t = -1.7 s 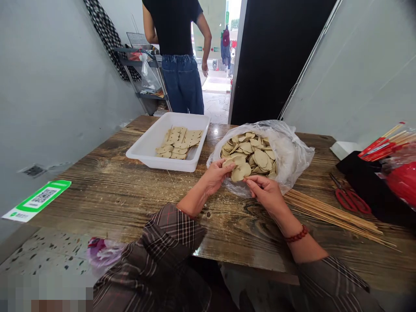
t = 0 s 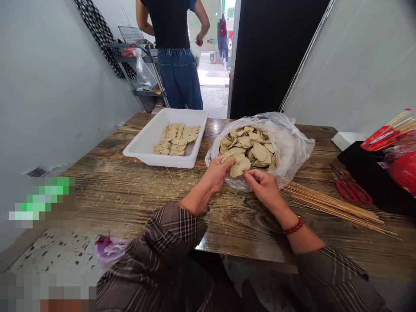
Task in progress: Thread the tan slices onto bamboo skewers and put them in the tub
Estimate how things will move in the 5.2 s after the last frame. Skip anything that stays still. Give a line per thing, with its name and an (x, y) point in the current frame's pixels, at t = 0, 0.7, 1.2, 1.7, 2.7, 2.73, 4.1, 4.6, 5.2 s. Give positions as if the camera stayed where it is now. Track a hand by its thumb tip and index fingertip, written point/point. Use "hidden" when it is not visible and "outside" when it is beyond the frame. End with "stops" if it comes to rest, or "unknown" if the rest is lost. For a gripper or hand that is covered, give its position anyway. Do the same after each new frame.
bamboo skewer with tan slices: (240, 166) (259, 153) (257, 155) (254, 158) (246, 174) (246, 173) (244, 173) stops
left hand: (239, 159)/(239, 159) (229, 159)/(233, 152) (228, 160)/(227, 160) (221, 153)/(220, 153) (217, 149)/(215, 149) (217, 149)/(215, 149) (223, 152)/(220, 152) (220, 151)/(217, 151) (224, 152)/(221, 153)
right hand: (245, 175)/(242, 179) (262, 163)/(258, 165) (259, 164)/(255, 167) (258, 169)/(253, 170) (254, 183)/(250, 184) stops

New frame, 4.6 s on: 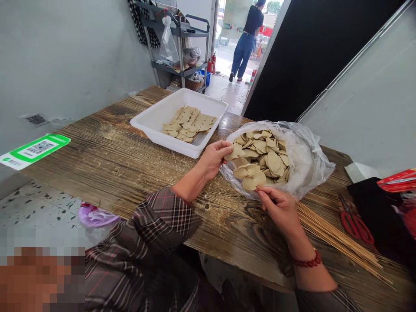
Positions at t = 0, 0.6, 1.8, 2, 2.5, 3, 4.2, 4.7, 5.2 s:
bamboo skewer with tan slices: (252, 178) (251, 177) (251, 176) (251, 175) (249, 172) (248, 173) (274, 164) stops
tan oval slice: (235, 152) (239, 154) (241, 159) (244, 158) (242, 154) (242, 156) (271, 151) (269, 153) (268, 154)
left hand: (235, 148)/(231, 148) (239, 151)/(235, 151) (244, 152)/(244, 157) (247, 157)/(248, 160) (245, 154)/(245, 154) (250, 162)/(250, 155) (238, 149)/(237, 148) (237, 160)/(238, 160) (238, 163)/(239, 164)
right hand: (259, 193)/(254, 191) (259, 193)/(254, 190) (259, 191)/(253, 191) (259, 191)/(253, 192) (256, 192)/(251, 188) (256, 191)/(250, 191) (278, 182)/(273, 185) stops

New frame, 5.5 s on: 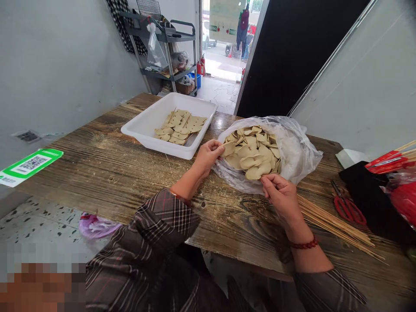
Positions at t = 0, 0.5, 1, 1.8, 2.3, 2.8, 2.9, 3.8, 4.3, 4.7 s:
bamboo skewer with tan slices: (257, 163) (245, 173) (244, 174) (245, 173) (244, 173) (244, 173) (244, 173) (243, 172) stops
left hand: (226, 148)/(223, 149) (223, 145)/(221, 144) (222, 144)/(219, 143) (226, 148)/(224, 147) (223, 145)/(221, 145) (226, 149)/(224, 149) (226, 149)/(224, 148) (228, 152)/(225, 151) (232, 149)/(231, 150) (234, 153)/(230, 151)
right hand: (262, 178)/(259, 184) (253, 184)/(252, 192) (252, 185)/(252, 193) (252, 185)/(250, 191) (252, 187)/(250, 190) (252, 186)/(250, 188) (252, 186)/(249, 188) (252, 185)/(248, 189) stops

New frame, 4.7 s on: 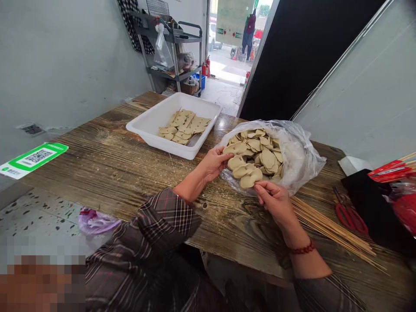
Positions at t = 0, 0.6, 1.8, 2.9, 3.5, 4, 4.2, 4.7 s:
bamboo skewer with tan slices: (246, 172) (244, 171) (242, 171) (248, 167) (249, 164) (243, 166) (239, 164) (252, 142)
tan oval slice: (235, 150) (235, 150) (233, 152) (239, 149) (242, 146) (235, 149) (232, 148) (245, 123)
left hand: (238, 155)/(233, 153) (236, 149)/(239, 149) (238, 152)/(241, 152) (246, 164)/(245, 160) (249, 165)/(250, 162) (245, 161)/(244, 157) (243, 159)/(242, 156) (251, 175)/(249, 170)
right hand: (256, 186)/(251, 190) (253, 188)/(250, 191) (252, 189)/(247, 189) (256, 183)/(251, 185) (258, 183)/(253, 182) (250, 188)/(246, 188) (250, 191)/(247, 188) (265, 164)/(263, 163)

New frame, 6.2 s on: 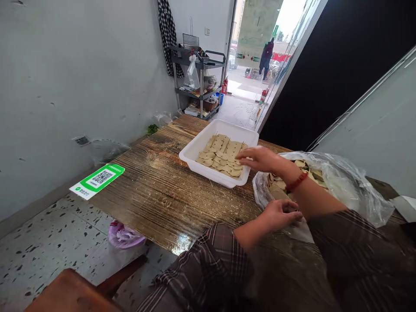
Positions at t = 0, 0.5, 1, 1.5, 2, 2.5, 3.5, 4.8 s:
white plastic tub: (220, 153) (214, 155) (204, 154) stops
bamboo skewer: hidden hidden hidden hidden hidden (391, 250) (323, 230) (302, 216)
right hand: (241, 161)/(236, 160) (205, 194)/(207, 192) (300, 183)/(292, 173) (385, 257)/(373, 249) (369, 259)/(363, 260) (395, 256)/(383, 247) (319, 204)/(308, 199) (303, 214)/(291, 207)

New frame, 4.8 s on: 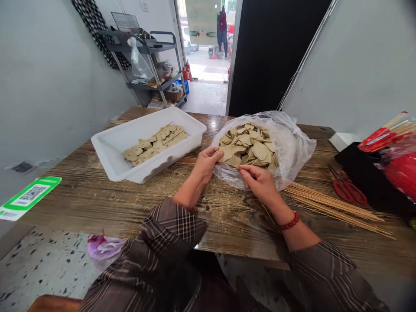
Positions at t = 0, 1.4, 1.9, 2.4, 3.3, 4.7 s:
bamboo skewer: (243, 174) (243, 176) (243, 175) (244, 174) (245, 175) (259, 173)
tan oval slice: (227, 153) (231, 156) (228, 155) (231, 157) (236, 157) (247, 155)
left hand: (226, 153)/(225, 151) (231, 156)/(230, 154) (228, 154)/(227, 153) (232, 156)/(230, 155) (237, 161)/(234, 161) (228, 158)/(229, 154)
right hand: (242, 171)/(236, 170) (240, 174)/(234, 172) (240, 174)/(236, 173) (241, 174)/(236, 172) (241, 171)/(238, 174) (254, 161)/(250, 162)

